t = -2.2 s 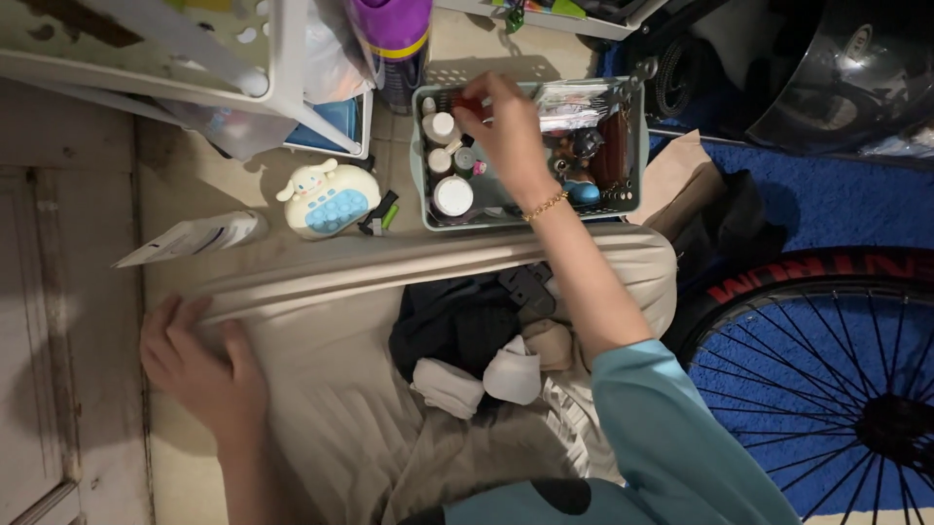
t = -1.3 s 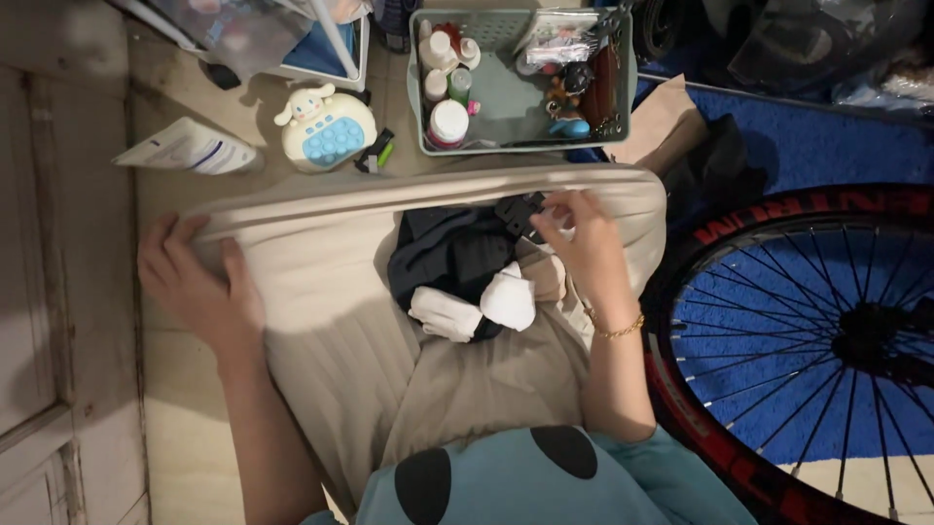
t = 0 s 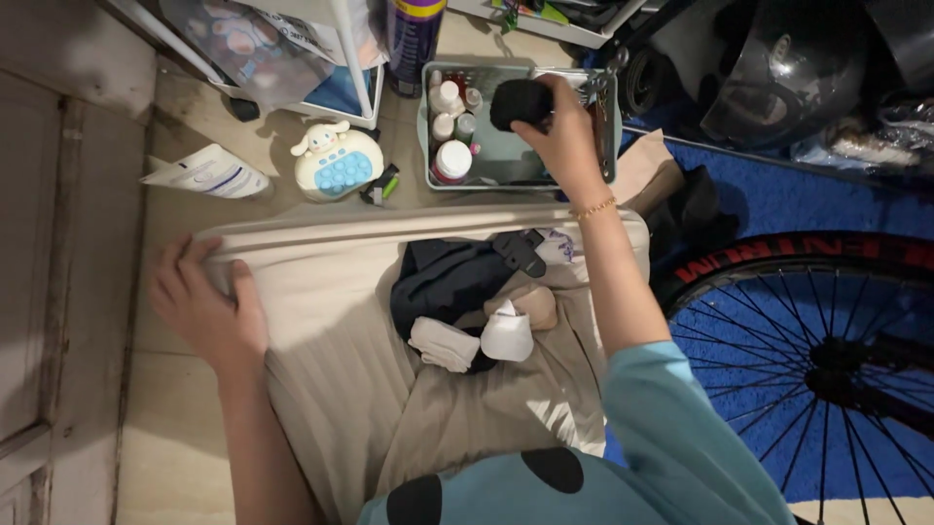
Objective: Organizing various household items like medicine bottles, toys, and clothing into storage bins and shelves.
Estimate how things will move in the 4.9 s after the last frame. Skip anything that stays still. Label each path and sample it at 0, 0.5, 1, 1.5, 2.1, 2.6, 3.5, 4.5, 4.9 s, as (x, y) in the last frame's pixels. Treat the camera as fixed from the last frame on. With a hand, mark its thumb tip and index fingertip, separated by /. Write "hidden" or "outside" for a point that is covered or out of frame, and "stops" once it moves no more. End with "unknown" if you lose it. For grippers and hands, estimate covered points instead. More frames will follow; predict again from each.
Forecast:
rolled black sock: (520, 104) (496, 118) (484, 112) (495, 115) (506, 110) stops
rolled white sock: (506, 334) (506, 334) (506, 334) (506, 334) (506, 334) (511, 358) (496, 148) (504, 144) (504, 144)
long black arm sleeve: (674, 222) (674, 222) (674, 222) (674, 222) (674, 222) (674, 222) (674, 222) (694, 193) (667, 171)
left hand: (240, 269)/(218, 252) (239, 261)/(218, 244) (239, 262)/(219, 245) (241, 266)/(219, 249) (244, 273)/(221, 258) (243, 276)/(224, 259) (234, 274)/(215, 259) (238, 275)/(222, 261) (226, 283)/(215, 258)
right hand: (516, 123)/(544, 82) (507, 139)/(496, 92) (508, 118)/(496, 82) (498, 131)/(497, 105) (516, 325)/(516, 293) (511, 375)/(509, 337) (512, 159)/(525, 107) (672, 207)/(707, 226) (656, 185)/(675, 184)

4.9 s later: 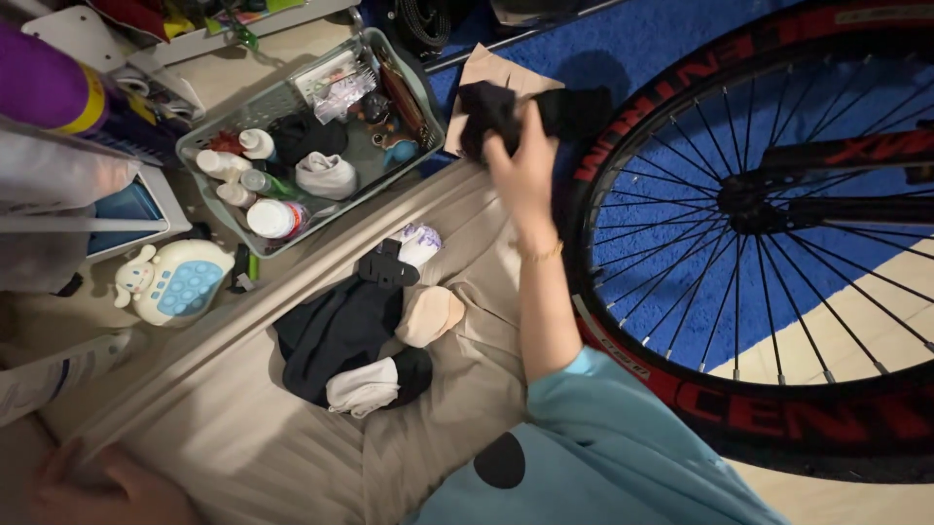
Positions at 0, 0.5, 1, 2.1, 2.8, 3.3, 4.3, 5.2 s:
long black arm sleeve: (489, 117) (301, 380) (283, 375) (335, 303) (355, 385) (397, 364) (343, 375) (324, 418)
left hand: (117, 474)/(89, 460) (223, 399)/(302, 323) (183, 402)/(184, 357) (226, 396)/(240, 383) (412, 469)/(417, 432) (440, 466)/(450, 434) (307, 375)/(298, 379) (315, 392)/(300, 376)
right hand: (492, 133)/(510, 120) (401, 403)/(383, 374) (422, 310)/(414, 293) (453, 205)/(443, 195) (391, 289)/(329, 328) (384, 303)/(364, 311) (370, 349)/(370, 341) (340, 406)/(323, 381)

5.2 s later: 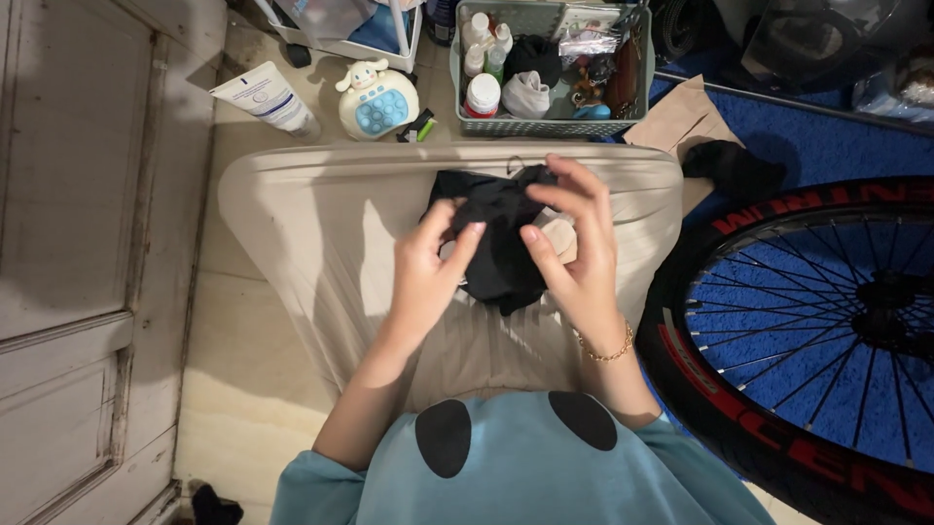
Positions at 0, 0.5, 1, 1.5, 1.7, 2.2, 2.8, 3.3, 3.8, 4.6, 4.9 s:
long black arm sleeve: (499, 233) (444, 220) (465, 212) (459, 197) (452, 197) (446, 197) (438, 186) (436, 181) (441, 192) (465, 207) (475, 211)
left hand: (477, 226)/(472, 209) (388, 179)/(360, 154) (524, 298)/(497, 276) (502, 268)/(487, 245) (499, 269)/(478, 249) (487, 268)/(476, 262) (503, 263)/(479, 250) (466, 241)/(461, 224) (480, 245)/(462, 239) (440, 229)/(430, 209) (464, 231)/(452, 214)
right hand: (521, 228)/(530, 197) (508, 269)/(512, 257) (528, 244)/(537, 227) (523, 261)/(532, 203) (508, 256)/(501, 231) (506, 269)/(504, 236) (514, 254)/(520, 238) (487, 249)/(504, 235) (503, 234)/(514, 224) (461, 240)/(470, 214) (490, 227)/(500, 215)

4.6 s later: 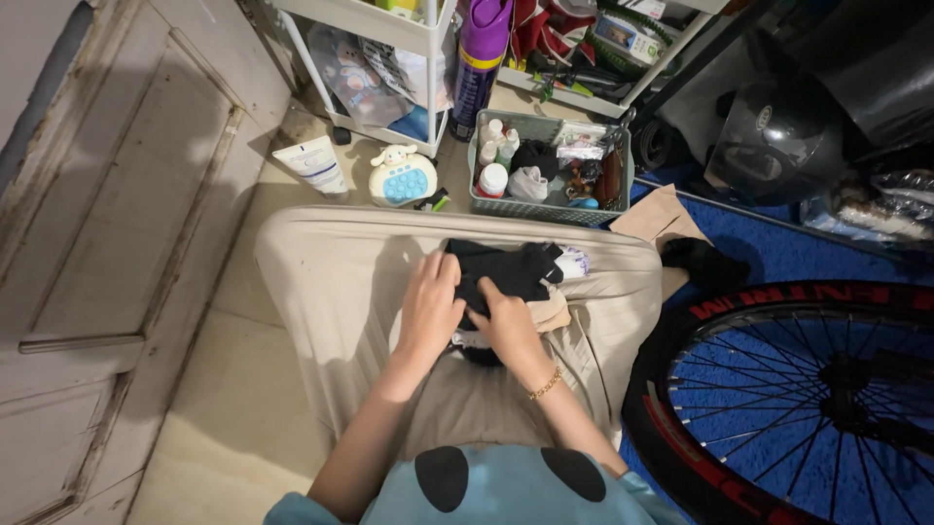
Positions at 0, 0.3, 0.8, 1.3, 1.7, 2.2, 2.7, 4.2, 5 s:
long black arm sleeve: (479, 280) (487, 284) (473, 277) (475, 278) (488, 279) (493, 278) (501, 282) (497, 265) (507, 273)
left hand: (456, 296)/(452, 277) (476, 300)/(468, 284) (499, 323)/(487, 290) (482, 332)/(490, 317) (474, 294)/(478, 275) (486, 290)/(467, 282) (489, 283)/(477, 260) (487, 259)/(477, 240) (486, 310)/(497, 280)
right hand: (472, 309)/(481, 287) (499, 300)/(509, 289) (520, 292)/(511, 258) (512, 292)/(520, 290) (516, 314)/(520, 295) (496, 297)/(515, 286) (510, 286)/(531, 294) (514, 261)/(538, 272) (525, 245)/(535, 225)

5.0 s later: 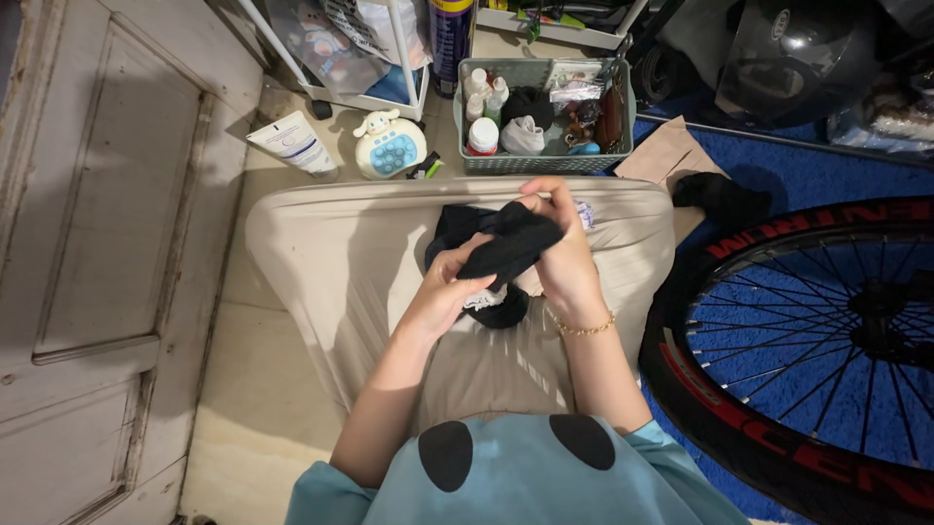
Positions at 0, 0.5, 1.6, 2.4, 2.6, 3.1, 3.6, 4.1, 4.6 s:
long black arm sleeve: (509, 245) (484, 251) (483, 271) (520, 262) (521, 263) (524, 253) (521, 254) (509, 252) (503, 247)
left hand: (493, 285)/(501, 253) (452, 276)/(478, 235) (459, 240)/(473, 239) (462, 239)/(472, 215) (482, 264)/(471, 281) (475, 257)/(475, 260) (442, 229)/(460, 228) (459, 219)/(452, 226) (419, 223)/(420, 230)
right hand: (525, 214)/(533, 192) (496, 228)/(496, 193) (531, 262)/(498, 246) (538, 292)/(523, 284) (535, 296)/(528, 280) (532, 286)/(536, 295) (539, 288)/(545, 298) (531, 283)/(529, 277) (574, 242)/(592, 222)

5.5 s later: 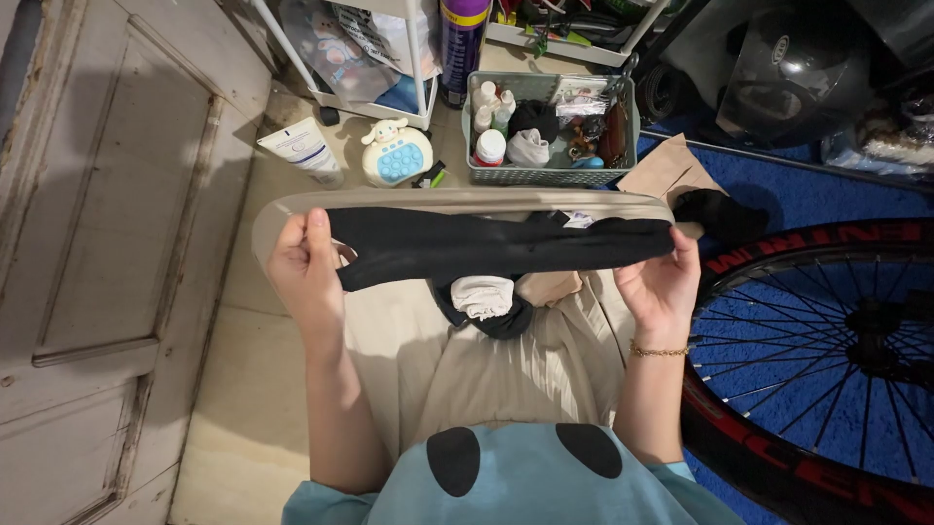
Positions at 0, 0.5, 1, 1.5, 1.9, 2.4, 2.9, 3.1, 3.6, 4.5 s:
long black arm sleeve: (496, 244) (491, 250) (497, 254) (498, 247) (492, 251) (497, 253) (517, 250) (512, 250) (517, 274) (510, 257)
left hand: (315, 212)/(337, 231) (327, 216)/(347, 226) (343, 226)/(358, 231) (364, 232)/(374, 236) (330, 238)/(346, 247) (338, 239)/(351, 242) (333, 237)/(345, 244) (317, 240)/(331, 249) (304, 244)/(318, 259) (405, 250)/(399, 253)
right hand: (673, 233)/(657, 224) (643, 227)/(641, 230) (668, 220)/(644, 235) (644, 227)/(635, 223) (661, 225)/(639, 217) (667, 223)/(656, 232) (722, 226)/(712, 212) (727, 226)/(712, 219) (748, 241)/(730, 230) (606, 248)/(618, 245)

